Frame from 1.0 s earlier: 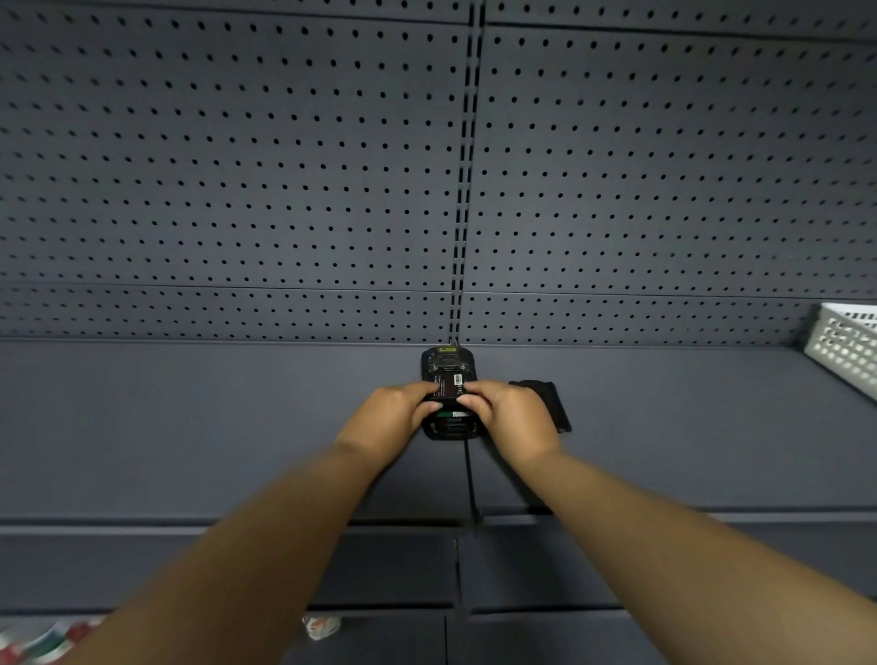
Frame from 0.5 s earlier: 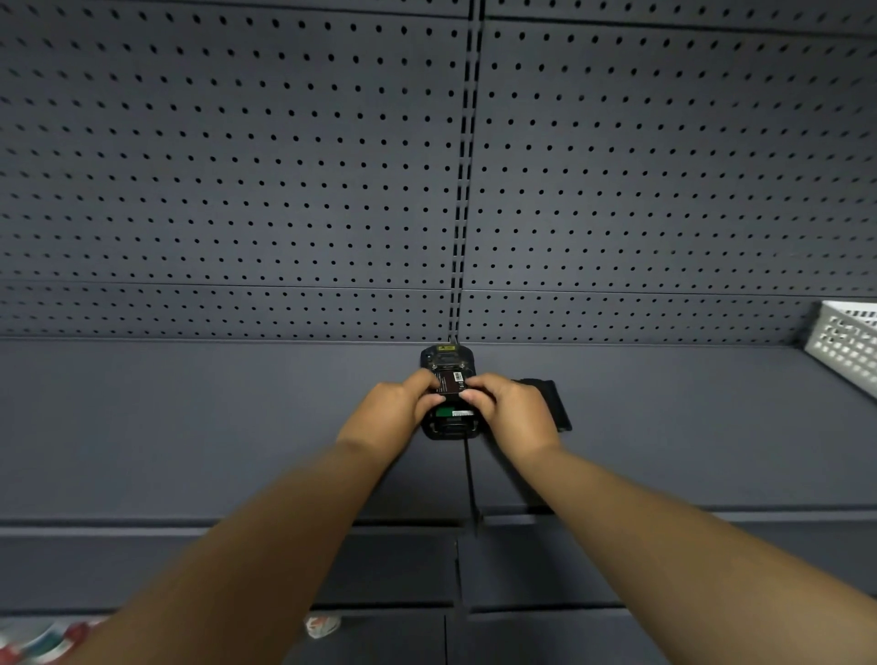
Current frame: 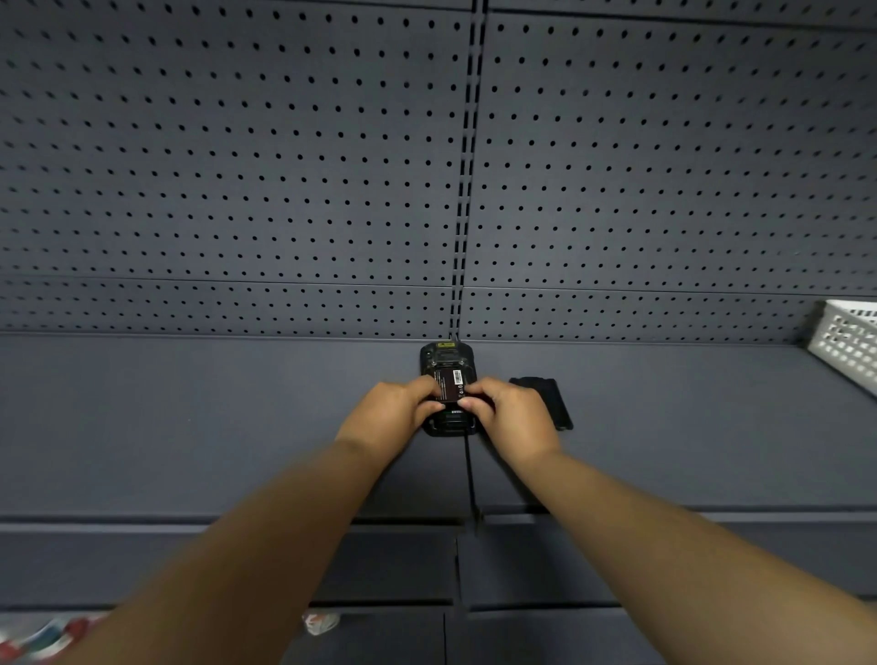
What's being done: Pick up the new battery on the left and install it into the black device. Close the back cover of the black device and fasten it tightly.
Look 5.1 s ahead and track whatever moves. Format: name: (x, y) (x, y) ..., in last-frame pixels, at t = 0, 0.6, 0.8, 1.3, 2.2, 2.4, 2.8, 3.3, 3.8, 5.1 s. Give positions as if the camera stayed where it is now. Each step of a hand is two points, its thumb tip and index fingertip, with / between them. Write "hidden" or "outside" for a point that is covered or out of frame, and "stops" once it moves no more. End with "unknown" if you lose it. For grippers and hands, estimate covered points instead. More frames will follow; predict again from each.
black back cover: (547, 402) (547, 402) (545, 402) (540, 404) (453, 368) (454, 376) (451, 381) (452, 385) (452, 393) (451, 394)
left hand: (439, 398)/(433, 388) (440, 399)/(425, 406) (446, 386)/(429, 402) (447, 382)/(433, 399) (448, 427)/(430, 348) (449, 425)/(432, 350) (450, 424)/(441, 356) (449, 424)/(450, 367) (448, 425)/(451, 378) (448, 426)/(451, 380)
right hand: (463, 397)/(464, 385) (459, 389)/(471, 404) (485, 382)/(494, 360) (512, 418)/(542, 378) (466, 335)/(463, 334) (460, 342)/(456, 339) (456, 358)/(453, 349) (452, 370)/(452, 354) (452, 371)/(464, 343) (451, 379)/(465, 358)

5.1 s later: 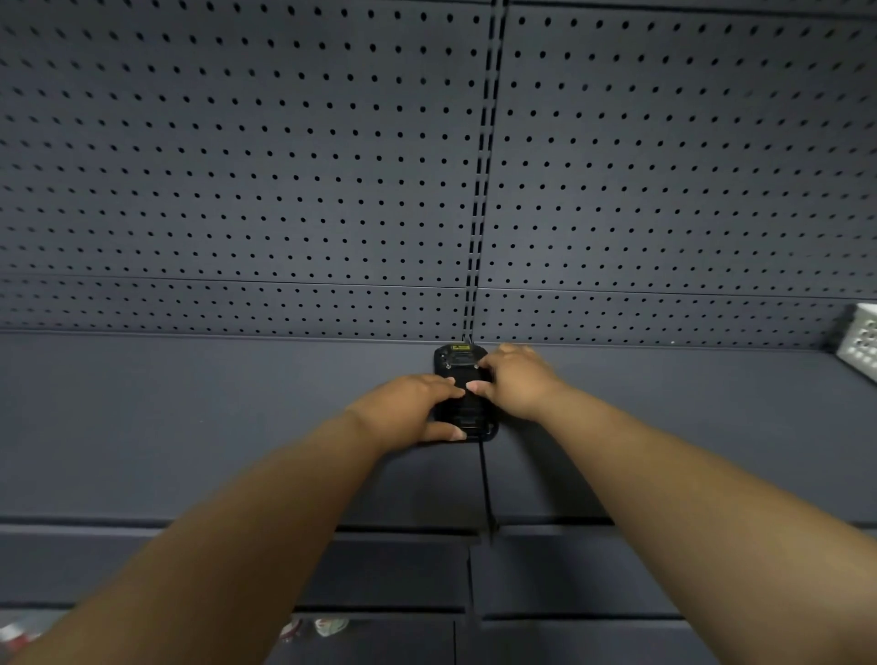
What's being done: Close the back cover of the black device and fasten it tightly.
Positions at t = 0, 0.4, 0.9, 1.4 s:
left hand: (463, 432)/(466, 384) (460, 436)/(453, 352) (461, 437)/(452, 363) (459, 435)/(447, 363)

